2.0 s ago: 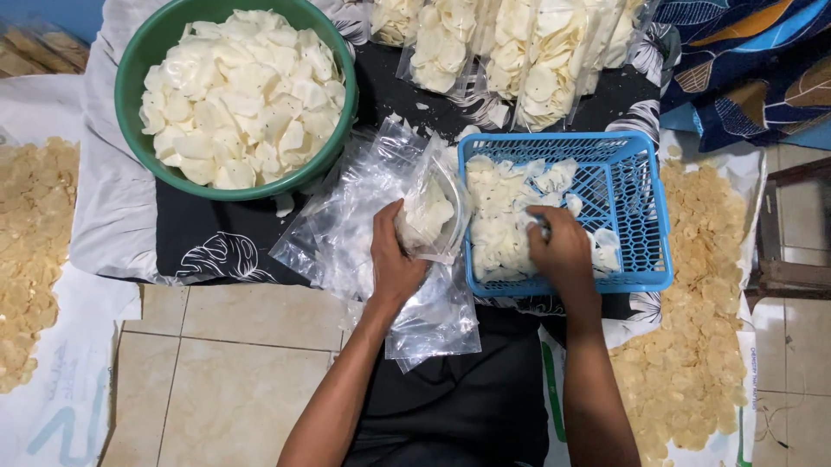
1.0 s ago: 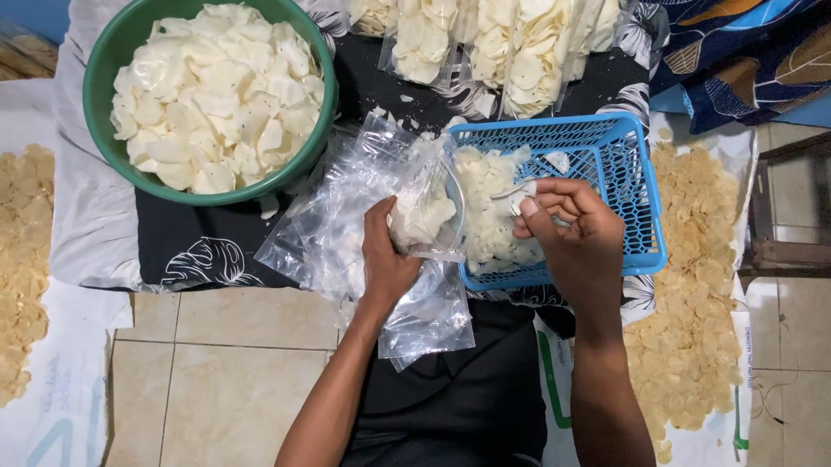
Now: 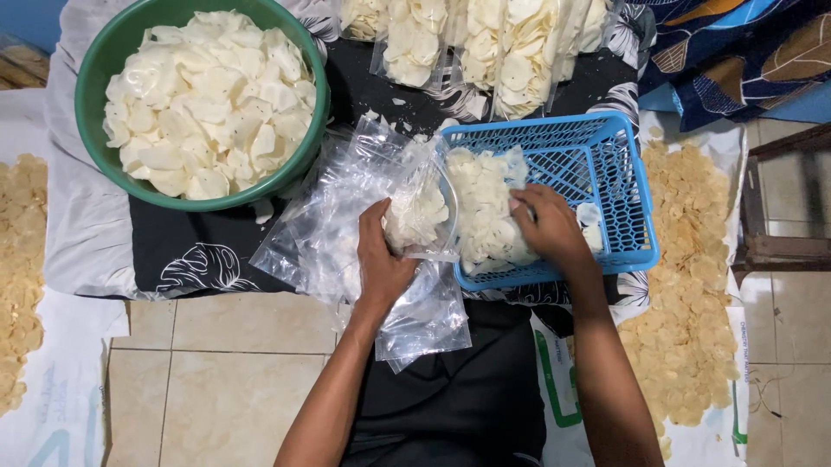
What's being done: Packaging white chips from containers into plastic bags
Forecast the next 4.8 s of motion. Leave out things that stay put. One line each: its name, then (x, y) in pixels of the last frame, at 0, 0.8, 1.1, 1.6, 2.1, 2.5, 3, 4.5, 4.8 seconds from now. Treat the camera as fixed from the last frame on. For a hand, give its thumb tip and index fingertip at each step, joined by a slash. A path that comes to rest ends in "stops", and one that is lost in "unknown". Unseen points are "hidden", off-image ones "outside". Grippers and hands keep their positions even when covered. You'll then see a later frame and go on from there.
clear plastic bag of white chips: (418, 214) (417, 213) (419, 211) (417, 213) (419, 210) (420, 212) (419, 213) (411, 217) (425, 231)
small handful of white chips: hidden hidden hidden hidden (515, 205) (505, 197) (480, 191) hidden hidden
right hand: (515, 206)/(513, 197) (480, 228)/(481, 204) (485, 233)/(485, 213) (477, 226)/(499, 191) (511, 207)/(518, 197) (509, 197)/(516, 183) (487, 194)/(491, 161) (488, 203)/(508, 163) (423, 297)/(454, 156)

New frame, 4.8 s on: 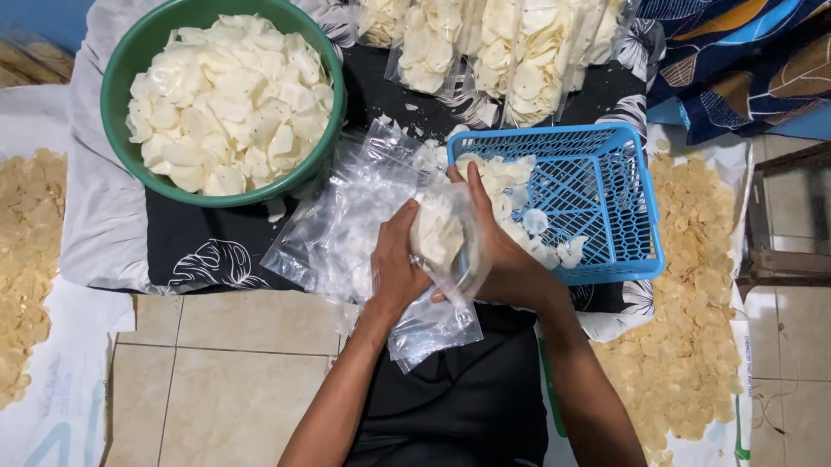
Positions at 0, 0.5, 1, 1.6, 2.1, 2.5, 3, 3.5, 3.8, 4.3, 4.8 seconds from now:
clear plastic bag of white chips: (441, 236) (432, 231) (415, 242) (431, 233) (434, 235) (430, 232) (431, 234) (433, 237) (434, 240) (431, 245) (434, 234)
small handful of white chips: hidden hidden hidden (520, 182) (479, 215) hidden hidden hidden hidden hidden hidden
small handful of white chips: hidden hidden hidden hidden hidden hidden (516, 193) (468, 213) (456, 222) hidden hidden
left hand: (446, 249)/(415, 203) (444, 252)/(426, 206) (451, 248)/(417, 225) (451, 259)/(424, 225) stops
right hand: (440, 297)/(473, 164) (433, 294)/(475, 178) (505, 198)/(497, 174) (515, 193)/(521, 178) (469, 218)/(475, 199) (484, 223)/(497, 180) (508, 199)/(515, 179) (465, 217)/(467, 187) (446, 220)/(451, 203) (427, 210)/(448, 200) (513, 195)/(528, 182)

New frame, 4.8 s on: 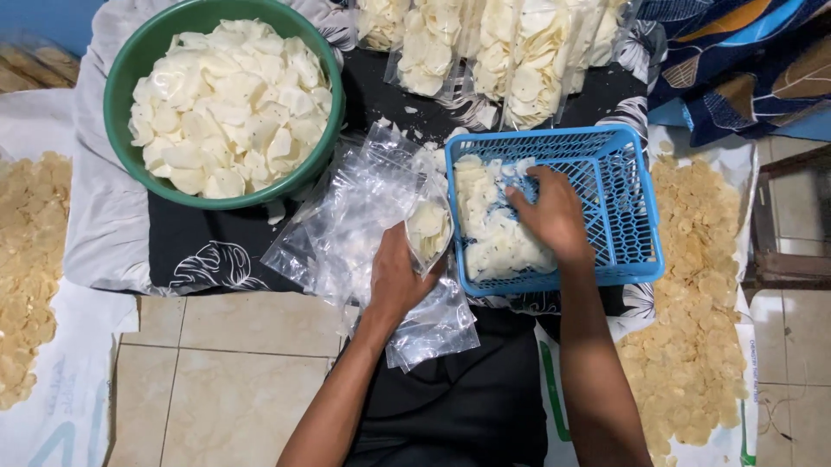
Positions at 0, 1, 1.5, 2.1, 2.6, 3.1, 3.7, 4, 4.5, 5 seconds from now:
clear plastic bag of white chips: (428, 232) (425, 231) (430, 232) (434, 234) (425, 247) (428, 235) (444, 229) (445, 229) (441, 227) (444, 202)
small handful of white chips: hidden (480, 189) (501, 206) (434, 223) hidden hidden hidden hidden hidden hidden
small handful of white chips: hidden hidden hidden hidden hidden hidden (514, 224) (511, 220) (451, 221) hidden
left hand: (447, 257)/(418, 221) (447, 259)/(418, 228) (443, 249)/(418, 217) (440, 250)/(422, 217) (434, 250)/(418, 216) (448, 254)/(421, 219) (436, 256)/(418, 211) (436, 258)/(418, 211) (432, 253)/(415, 202) (433, 221)/(419, 181)
right hand: (508, 190)/(524, 176) (480, 193)/(475, 183) (508, 212)/(508, 198) (452, 209)/(443, 205) (539, 225)/(546, 206) (501, 238)/(508, 216) (508, 228)/(504, 220) (517, 211)/(514, 192) (458, 219)/(447, 203) (490, 210)/(478, 176)

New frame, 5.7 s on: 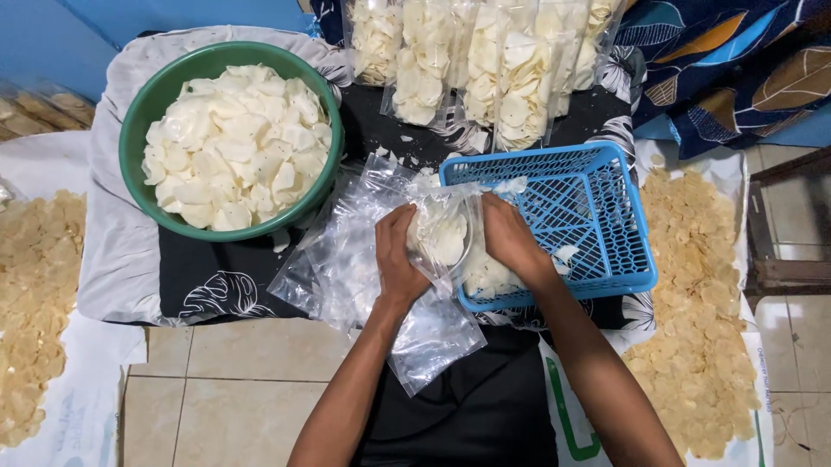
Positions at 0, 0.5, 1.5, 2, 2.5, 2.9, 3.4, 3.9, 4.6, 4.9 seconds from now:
clear plastic bag of white chips: (441, 232) (440, 231) (440, 228) (442, 225) (445, 225) (445, 224) (442, 225) (438, 219) (432, 211) (442, 219)
small handful of white chips: hidden (489, 210) (457, 227) hidden hidden hidden hidden hidden hidden hidden
small handful of white chips: hidden hidden hidden hidden hidden hidden (488, 219) (455, 212) hidden hidden
right hand: (476, 219)/(475, 212) (484, 219)/(486, 206) (466, 236)/(468, 207) (498, 260)/(507, 231) (478, 250)/(486, 224) (480, 246)/(478, 235) (499, 208)/(503, 183) (475, 216)/(464, 193) (473, 240)/(485, 201) (472, 225)/(472, 202)

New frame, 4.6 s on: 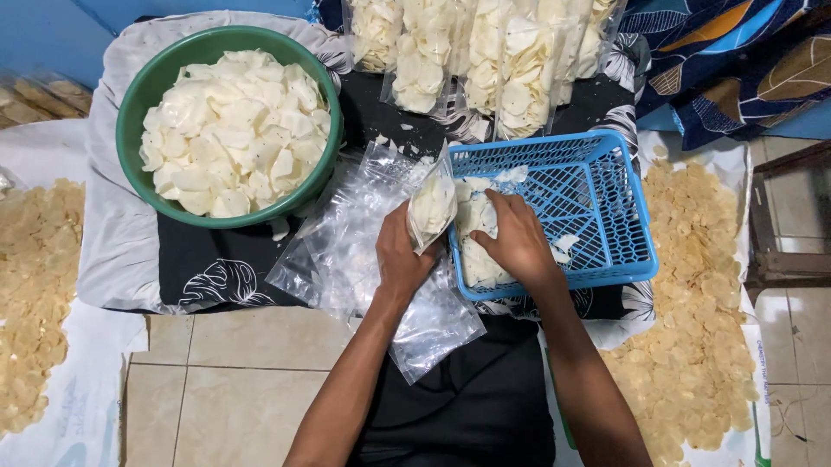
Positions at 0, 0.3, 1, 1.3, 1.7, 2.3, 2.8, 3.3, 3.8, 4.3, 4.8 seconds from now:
clear plastic bag of white chips: (432, 205) (443, 213) (442, 213) (443, 214) (444, 214) (445, 219) (409, 195) (410, 191) (442, 232) (594, 93) (647, 74)
small handful of white chips: hidden hidden hidden (488, 221) (502, 210) (450, 209) hidden hidden hidden hidden hidden
left hand: (437, 228)/(414, 202) (444, 229)/(417, 203) (444, 230)/(414, 203) (442, 228)/(414, 203) (441, 228)/(416, 203) (441, 227)/(417, 204) (438, 231)/(411, 204) (432, 232)/(411, 220) (432, 229)/(423, 195) (590, 162)/(574, 124) (625, 148)/(599, 88)
right hand: (474, 235)/(486, 195) (473, 219)/(473, 196) (470, 232)/(471, 206) (483, 229)/(489, 219) (506, 206)/(522, 186) (470, 205)/(462, 198) (513, 247)/(509, 235) (515, 251)/(509, 237) (451, 250)/(484, 154) (545, 165)/(650, 75) (612, 107)/(668, 54)

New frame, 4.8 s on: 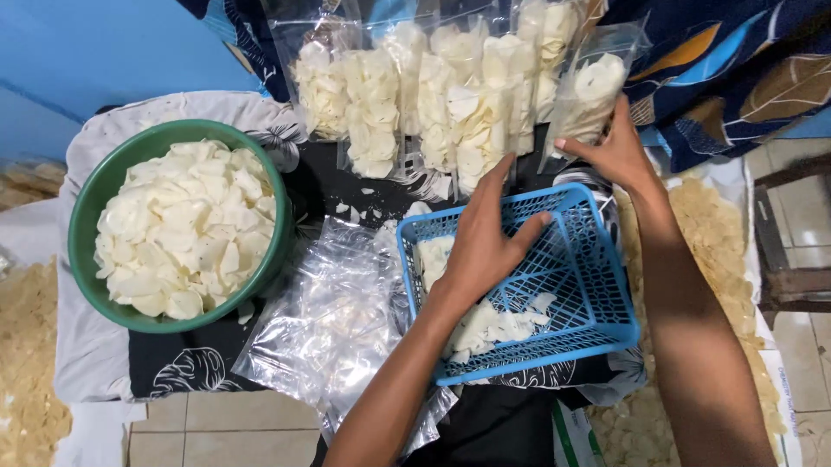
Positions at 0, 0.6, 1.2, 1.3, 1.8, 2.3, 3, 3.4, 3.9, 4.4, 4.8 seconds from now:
clear plastic bag of white chips: (588, 99) hidden hidden hidden hidden (486, 125) stops
large handful of white chips: hidden hidden hidden hidden (153, 228) (140, 214) (126, 210) (98, 210) (126, 180) (443, 266) (422, 278)
left hand: (541, 217)/(507, 154) (112, 346)/(35, 355) (79, 242)/(82, 269) (78, 241)/(91, 262) (97, 239)/(106, 258) (112, 229)/(123, 245) (95, 220)/(111, 232) (70, 207)/(91, 213) (101, 210)/(97, 187) (450, 270)/(424, 241) (416, 314)/(386, 266)

